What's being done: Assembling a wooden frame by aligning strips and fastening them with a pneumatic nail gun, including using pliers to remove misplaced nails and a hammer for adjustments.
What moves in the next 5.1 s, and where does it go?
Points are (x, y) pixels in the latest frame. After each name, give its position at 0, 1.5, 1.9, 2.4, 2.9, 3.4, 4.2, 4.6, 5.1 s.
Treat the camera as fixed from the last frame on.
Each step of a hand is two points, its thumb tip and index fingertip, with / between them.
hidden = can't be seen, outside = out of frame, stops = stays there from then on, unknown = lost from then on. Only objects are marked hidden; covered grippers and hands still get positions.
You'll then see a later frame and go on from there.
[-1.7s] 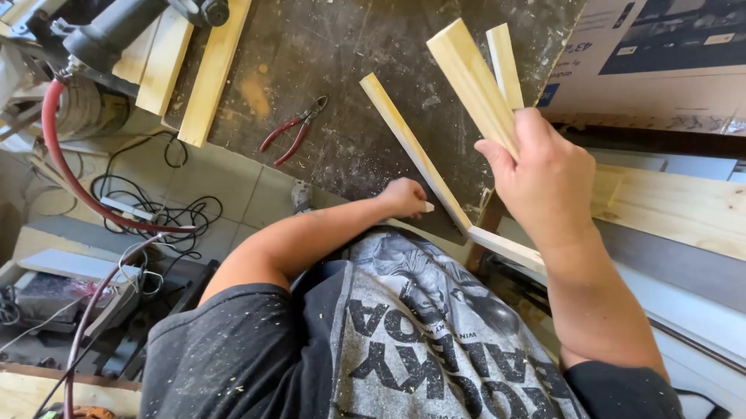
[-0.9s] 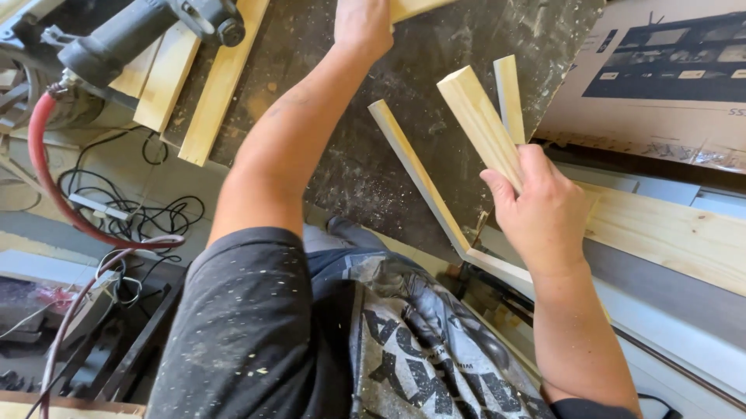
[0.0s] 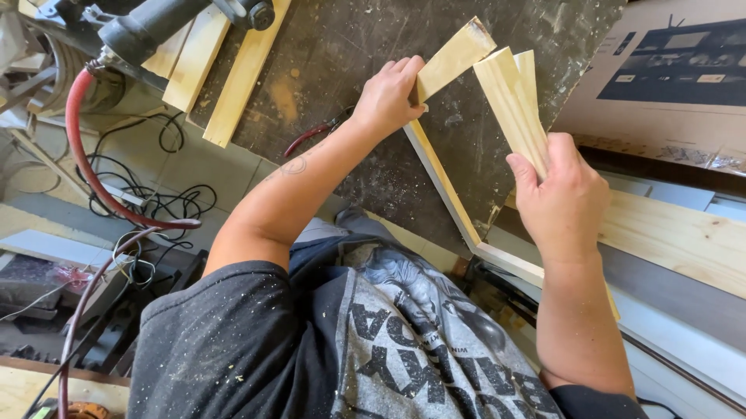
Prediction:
wooden frame of long pine strips: (519, 122) (521, 101) (499, 106) (475, 118) (477, 120) stops
short mitred pine strip: (445, 64) (457, 109) (438, 119) (431, 108) (433, 109) (420, 98) (414, 92) stops
left hand: (422, 109)/(417, 79) (415, 131)/(419, 96) (385, 123)/(387, 112) (436, 131)/(444, 104) (434, 129)/(444, 105) (440, 121)/(457, 84) (440, 113)/(455, 87) stops
right hand: (514, 156)/(549, 165) (494, 106)/(524, 97) (475, 115)/(509, 100) (454, 129)/(483, 112) (456, 126)/(482, 118) (456, 132)/(482, 122) stops

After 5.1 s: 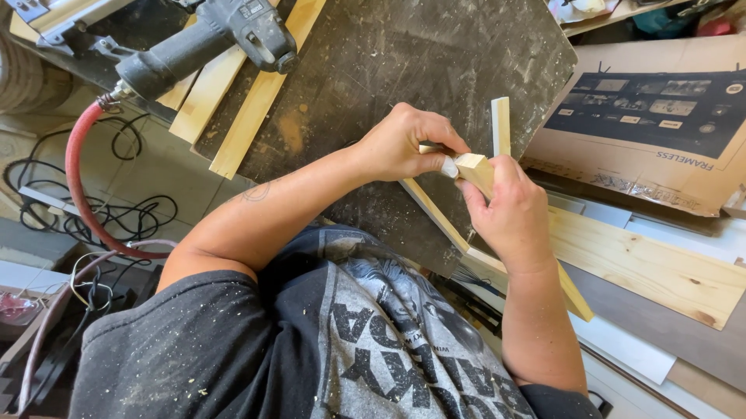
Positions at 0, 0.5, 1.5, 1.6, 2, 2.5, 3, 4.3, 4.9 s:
wooden frame of long pine strips: (480, 176) (479, 176) (485, 178) (486, 178) (478, 177) (536, 247) (519, 240) (514, 239) (510, 238)
short mitred pine strip: (434, 149) (434, 153) (437, 155) (437, 155) (421, 156) (428, 153) (432, 158) (434, 165) (428, 166)
grey pneumatic nail gun: (198, 35) (198, 35) (198, 35) (198, 35) (190, 15) outside (604, 187) (691, 223) (723, 243)
left hand: (459, 170)/(471, 150) (458, 169)/(468, 154) (456, 168)/(466, 148) (457, 170)/(467, 149) (253, 53)/outside (181, 33)/(160, 11) (538, 264)/(521, 214) (588, 265)/(584, 272) (609, 263)/(593, 258)
right hand: (464, 182)/(489, 173) (459, 184)/(487, 175) (463, 181)/(488, 179) (463, 183)/(487, 180) (455, 184)/(486, 187) (452, 181)/(477, 187) (458, 175)/(472, 185) (453, 172)/(464, 181) (448, 173)/(455, 180)

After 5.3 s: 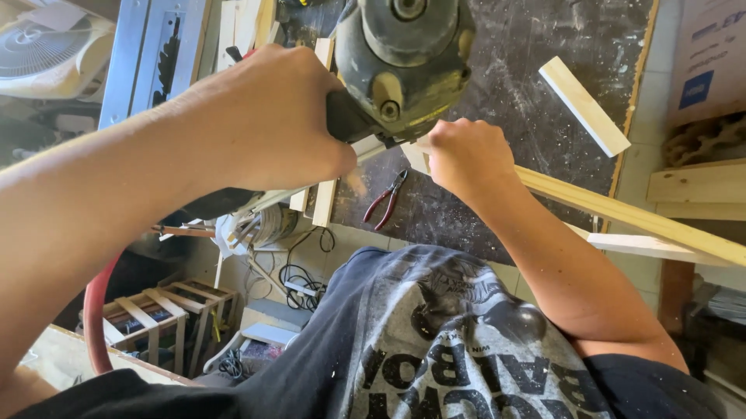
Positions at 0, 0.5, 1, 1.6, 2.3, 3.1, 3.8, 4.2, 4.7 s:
wooden frame of long pine strips: (559, 192) (560, 194) (564, 189) (571, 190) (538, 96) (503, 256) (470, 165) (475, 114) (463, 92)
short mitred pine strip: (416, 156) (418, 157) (415, 147) (408, 147) (450, 118) (425, 177) (415, 159) (443, 131) (429, 114)
grey pneumatic nail gun: (373, 93) (382, 89) (275, 99) (275, 143) (281, 157) stops
left hand: (362, 184)/(314, 161) (320, 138)/(299, 140) (267, 143)/(271, 130) (308, 169)/(280, 138) (418, 188)/(416, 147) (406, 219)/(401, 226) (421, 187)/(402, 146) (439, 135)/(438, 124) (437, 115)/(433, 103)
right hand: (455, 157)/(456, 162) (449, 157)/(454, 160) (446, 150)/(457, 150) (448, 161)/(458, 130) (526, 123)/(549, 93) (458, 140)/(491, 150) (465, 184)/(448, 155) (474, 133)/(458, 113) (447, 113)/(454, 95)

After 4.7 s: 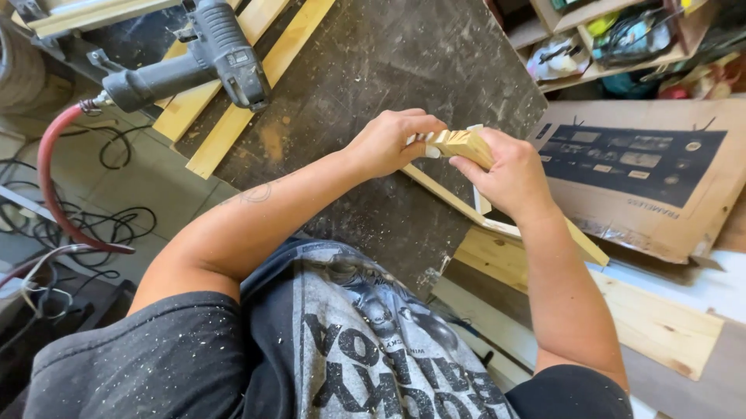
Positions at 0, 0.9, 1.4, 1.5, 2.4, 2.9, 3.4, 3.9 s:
wooden frame of long pine strips: (478, 151) (480, 144) (481, 138) (481, 139) (478, 141) (478, 144) (476, 148) (552, 215)
grey pneumatic nail gun: (192, 56) (192, 56) (192, 56) (192, 56) (192, 56) (192, 56) (192, 56) (172, 32)
left hand: (437, 150)/(440, 136) (444, 146)/(454, 123) (448, 129)/(460, 117) (446, 127)/(460, 116) (445, 135)/(455, 124) (442, 139)/(452, 125) (443, 141)/(455, 125) (218, 97)/(184, 38)
right hand: (453, 158)/(467, 147) (456, 147)/(477, 144) (461, 149)/(481, 139) (462, 149)/(480, 139) (459, 156)/(478, 144) (460, 155)/(476, 147) (458, 158)/(476, 150) (452, 162)/(466, 153)

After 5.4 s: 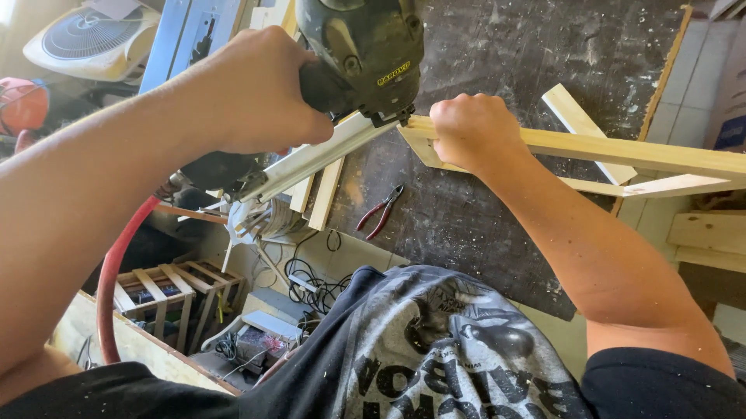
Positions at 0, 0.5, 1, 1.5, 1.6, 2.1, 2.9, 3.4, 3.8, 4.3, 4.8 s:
wooden frame of long pine strips: (565, 144) (564, 145) (566, 149) (566, 151) (567, 150) (566, 156) (563, 142) (562, 146) (556, 153) stops
grey pneumatic nail gun: (332, 93) (348, 78) (376, 82) (374, 80) (373, 79) (364, 84) (305, 164) (272, 158) (298, 95) (363, 76) (322, 68)
left hand: (313, 128)/(295, 132) (314, 115)/(293, 133) (333, 118)/(309, 127) (336, 112)/(317, 132) (335, 113)/(315, 134) (331, 123)/(300, 123) (296, 140)/(306, 96) (287, 143)/(297, 107) (291, 146)/(301, 113) (314, 114)/(298, 105) (300, 124)/(267, 116)
right hand: (455, 139)/(461, 136) (449, 141)/(463, 136) (448, 140)/(459, 141) (453, 143)/(456, 140) (456, 140)/(458, 136) (452, 145)/(459, 142) (446, 139)/(451, 135) (446, 139)/(453, 137) (447, 145)/(458, 143) (462, 145)/(460, 148) (450, 140)/(450, 148)

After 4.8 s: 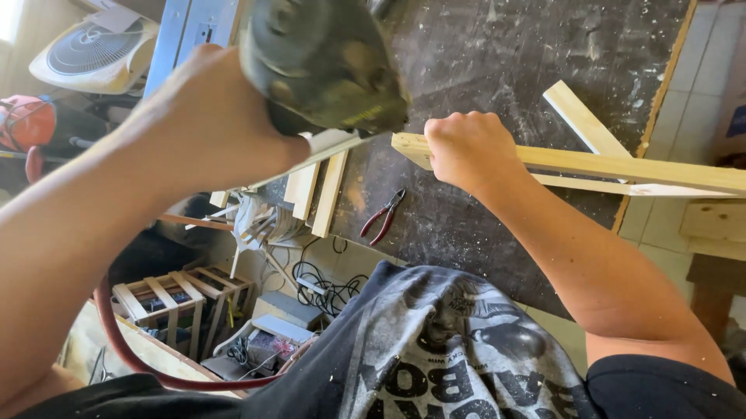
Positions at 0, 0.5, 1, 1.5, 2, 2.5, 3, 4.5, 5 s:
wooden frame of long pine strips: (559, 159) (564, 156) (561, 157) (560, 160) (565, 159) (565, 157) (564, 148) (533, 143) (525, 143)
grey pneumatic nail gun: (309, 87) (237, 118) (252, 122) (322, 102) (340, 99) (238, 127) (275, 155) (257, 149) (257, 149)
left hand: (290, 143)/(257, 137) (239, 161)/(222, 150) (245, 169)/(242, 149) (295, 157)/(249, 150) (295, 152)/(283, 143) (240, 160)/(225, 163) (289, 170)/(277, 145) unknown
right hand: (447, 146)/(448, 153) (445, 151)/(456, 147) (448, 151)/(459, 149) (453, 154)/(460, 151) (452, 156)/(459, 153) (451, 155)/(457, 151) (447, 150)/(458, 141) (441, 155)/(453, 143) (440, 171)/(441, 156)

